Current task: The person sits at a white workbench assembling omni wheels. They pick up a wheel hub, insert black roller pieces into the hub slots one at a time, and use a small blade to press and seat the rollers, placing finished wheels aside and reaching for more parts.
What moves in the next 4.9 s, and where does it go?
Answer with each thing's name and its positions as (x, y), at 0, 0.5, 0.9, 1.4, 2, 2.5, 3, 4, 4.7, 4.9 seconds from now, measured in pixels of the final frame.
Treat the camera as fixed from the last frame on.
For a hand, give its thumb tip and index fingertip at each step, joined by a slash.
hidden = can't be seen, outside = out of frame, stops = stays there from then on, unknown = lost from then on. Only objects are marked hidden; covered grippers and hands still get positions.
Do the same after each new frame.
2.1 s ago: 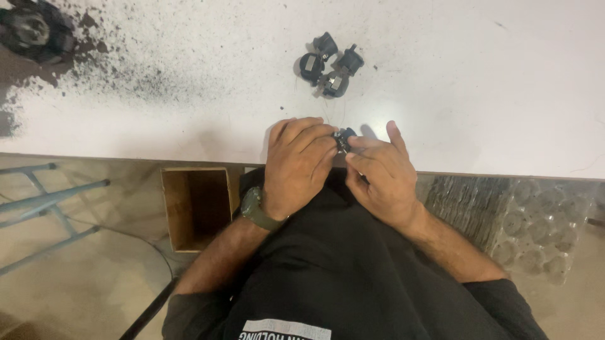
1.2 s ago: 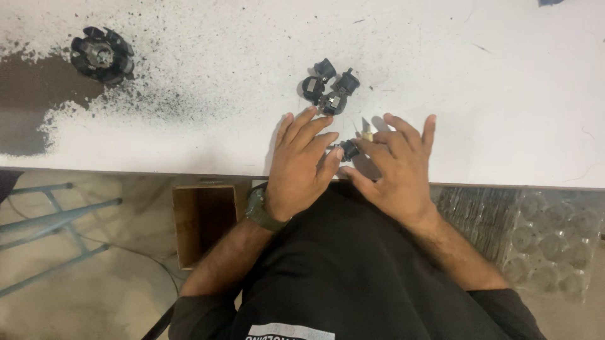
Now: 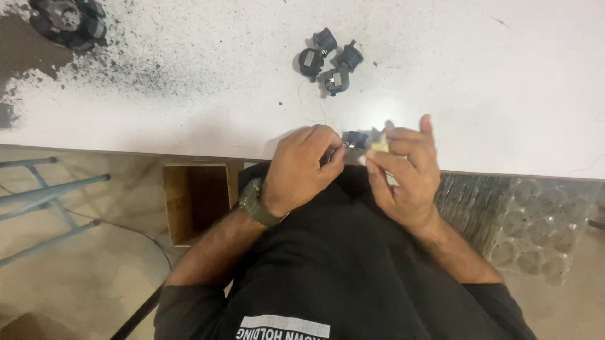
small blade with taped handle: (379, 144) (366, 166) (447, 98) (387, 107) (376, 128) (369, 164) (365, 168) (376, 150) (371, 148) (374, 144)
black plastic roller piece: (354, 141) (353, 141) (418, 64) stops
black plastic roller piece: (335, 80) (335, 80) (332, 78) (363, 129) (355, 138) (354, 139) (353, 140) (348, 136) (350, 163) (351, 159)
black plastic roller piece: (310, 62) (310, 62) (311, 60) (345, 98) stops
left hand: (339, 151)/(333, 148) (342, 155)/(336, 150) (342, 89)/(310, 88) (354, 139)/(361, 116) (341, 160)/(339, 150) (338, 156)/(341, 147) (345, 153)/(344, 147) (317, 138)/(311, 130) (350, 169)/(341, 161) (324, 132)/(320, 132)
right hand: (367, 157)/(373, 150) (362, 161)/(364, 159) (441, 115)/(443, 108) (368, 146)/(377, 117) (359, 157)/(375, 139) (362, 161)/(367, 156) (356, 165)/(362, 161) (368, 158)/(363, 153) (355, 176)/(363, 157) (356, 173)/(365, 154)

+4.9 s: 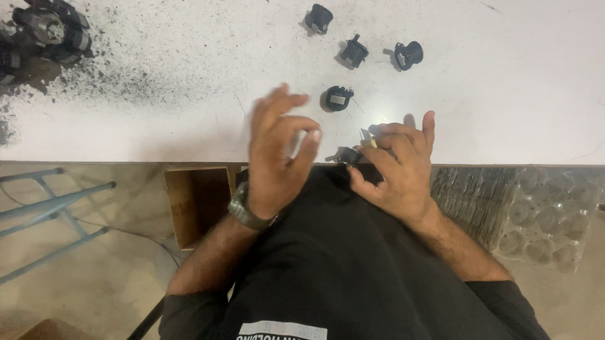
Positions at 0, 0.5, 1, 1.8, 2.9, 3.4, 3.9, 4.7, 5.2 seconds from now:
small blade with taped handle: (370, 140) (364, 142) (347, 135) (363, 133) (361, 132) (365, 172) (366, 175) (417, 110) (350, 104)
black plastic roller piece: (347, 156) (345, 160) (325, 151) (344, 152) (339, 147) (350, 146) (351, 146) (471, 36) (498, 17)
black plastic roller piece: (354, 52) (354, 52) (354, 52) (354, 52) (354, 52) (354, 52) (354, 52) (356, 66) (332, 125)
left hand: (316, 131)/(312, 131) (338, 162)/(333, 159) (242, 139)/(242, 126) (327, 163)/(332, 148) (326, 148)/(324, 139) (340, 159)/(332, 153) (338, 159)/(332, 153) (360, 78)/(351, 51) (325, 136)/(328, 122)
right hand: (353, 170)/(361, 151) (345, 170)/(355, 151) (331, 165)/(339, 148) (345, 165)/(354, 143) (342, 161)/(354, 144) (358, 165)/(361, 159) (358, 168)/(362, 162) (412, 127)/(412, 120) (338, 142)/(342, 113)

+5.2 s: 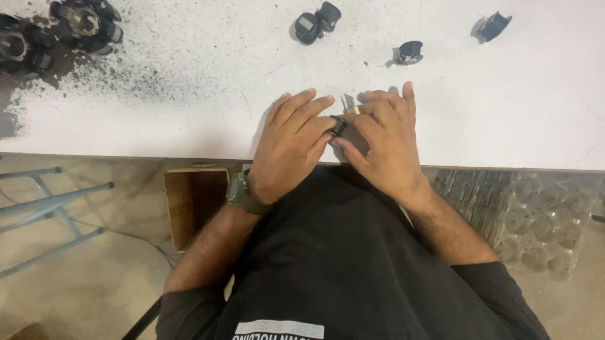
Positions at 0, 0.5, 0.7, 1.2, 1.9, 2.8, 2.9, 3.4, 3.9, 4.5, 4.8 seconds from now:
small blade with taped handle: (353, 107) (377, 138) (356, 166) (358, 165) (350, 164) (360, 115) (359, 116) (359, 121) stops
black plastic roller piece: (336, 126) (340, 137) (341, 138) (341, 136) (340, 137) (340, 133) (342, 133) (340, 138) stops
left hand: (327, 137)/(331, 123) (331, 148)/(329, 142) (329, 151)/(328, 145) (329, 152)/(330, 146) (329, 148)/(326, 145) (332, 145)/(332, 124) (329, 141)/(327, 131) (333, 147)/(332, 133) (327, 150)/(324, 148) (325, 148)/(321, 142) (324, 146)/(315, 143)
right hand: (339, 143)/(345, 115) (359, 152)/(362, 145) (351, 164)/(356, 156) (352, 161)/(353, 154) (350, 165)/(352, 162) (348, 153)/(355, 127) (349, 148)/(352, 124) (346, 154)/(349, 132) stops

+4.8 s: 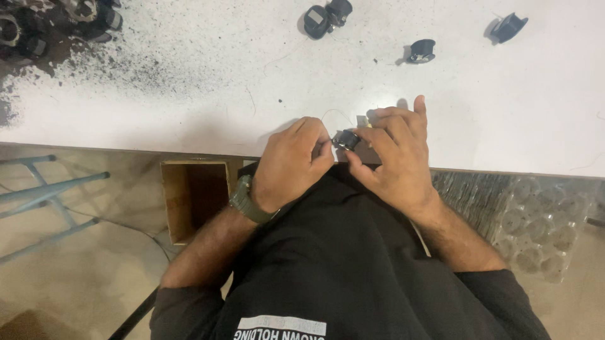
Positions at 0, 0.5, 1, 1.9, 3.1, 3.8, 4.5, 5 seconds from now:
small blade with taped handle: (367, 121) (372, 169) (377, 162) (354, 91) (360, 149) (360, 156) (356, 159) (359, 140)
black plastic roller piece: (345, 140) (354, 144) (357, 134) (417, 58) stops
black plastic roller piece: (317, 22) (317, 22) (317, 22) (333, 120) (343, 124) (343, 126) (340, 127) (340, 120)
left hand: (329, 144)/(320, 141) (342, 155)/(331, 152) (347, 142)/(338, 139) (324, 123)/(341, 104) (331, 142)/(331, 134) (336, 139)/(334, 136) (328, 140)/(330, 134) (315, 136)/(312, 127)
right hand: (353, 154)/(358, 132) (359, 161)/(366, 154) (368, 146)/(371, 139) (343, 138)/(345, 105) (356, 152)/(364, 139) (351, 151)/(355, 146) (351, 150)/(353, 149) (362, 135)/(360, 132)

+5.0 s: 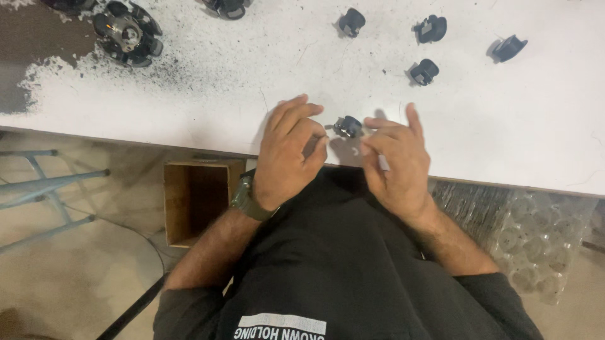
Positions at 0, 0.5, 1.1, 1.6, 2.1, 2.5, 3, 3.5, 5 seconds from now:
small blade with taped handle: (365, 146) (376, 107) (384, 119) (366, 127) (359, 127) (360, 127) (360, 126) (368, 167) (375, 119)
black plastic roller piece: (348, 127) (364, 127) (369, 142) (353, 145) (350, 149) (348, 146) (347, 145) (356, 137) (448, 52)
black plastic roller piece: (351, 22) (351, 22) (351, 22) (351, 22) (351, 22) (351, 22) (351, 22) (351, 22) (360, 140)
left hand: (323, 142)/(321, 132) (336, 142)/(333, 133) (342, 150)/(345, 136) (337, 150)/(337, 141) (343, 146)/(342, 140) (339, 143)/(336, 136) (328, 146)/(326, 141) (344, 149)/(336, 145) (347, 148)/(349, 136)
right hand: (368, 142)/(367, 139) (365, 139)/(372, 120) (366, 155)/(376, 133) (349, 156)/(362, 141) (345, 158)/(355, 139) (345, 158)/(354, 137) (346, 159)/(355, 138) (361, 165)/(370, 155) (355, 155)/(365, 130)

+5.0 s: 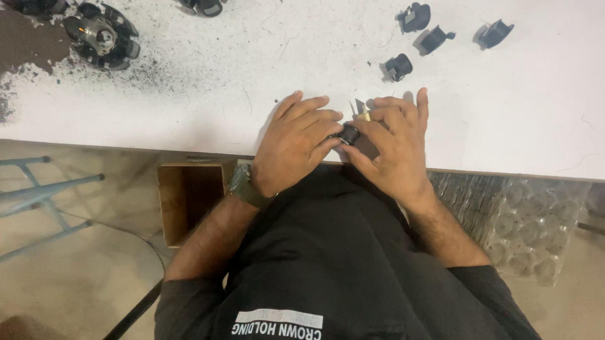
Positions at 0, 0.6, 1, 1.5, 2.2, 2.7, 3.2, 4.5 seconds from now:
small blade with taped handle: (363, 111) (370, 113) (372, 115) (374, 116) (365, 160) (365, 164) (367, 166) (363, 112)
left hand: (336, 143)/(337, 130) (340, 144)/(349, 128) (332, 148)/(335, 137) (343, 146)/(346, 134) (337, 146)/(339, 135) (340, 152)/(340, 145) (335, 144)/(333, 141) (327, 137)/(328, 129)
right hand: (344, 149)/(353, 123) (355, 150)/(360, 124) (353, 149)/(363, 125) (354, 150)/(363, 127) (358, 158)/(368, 150) (357, 155)/(360, 148) (357, 156)/(361, 151) (347, 145)/(352, 124)

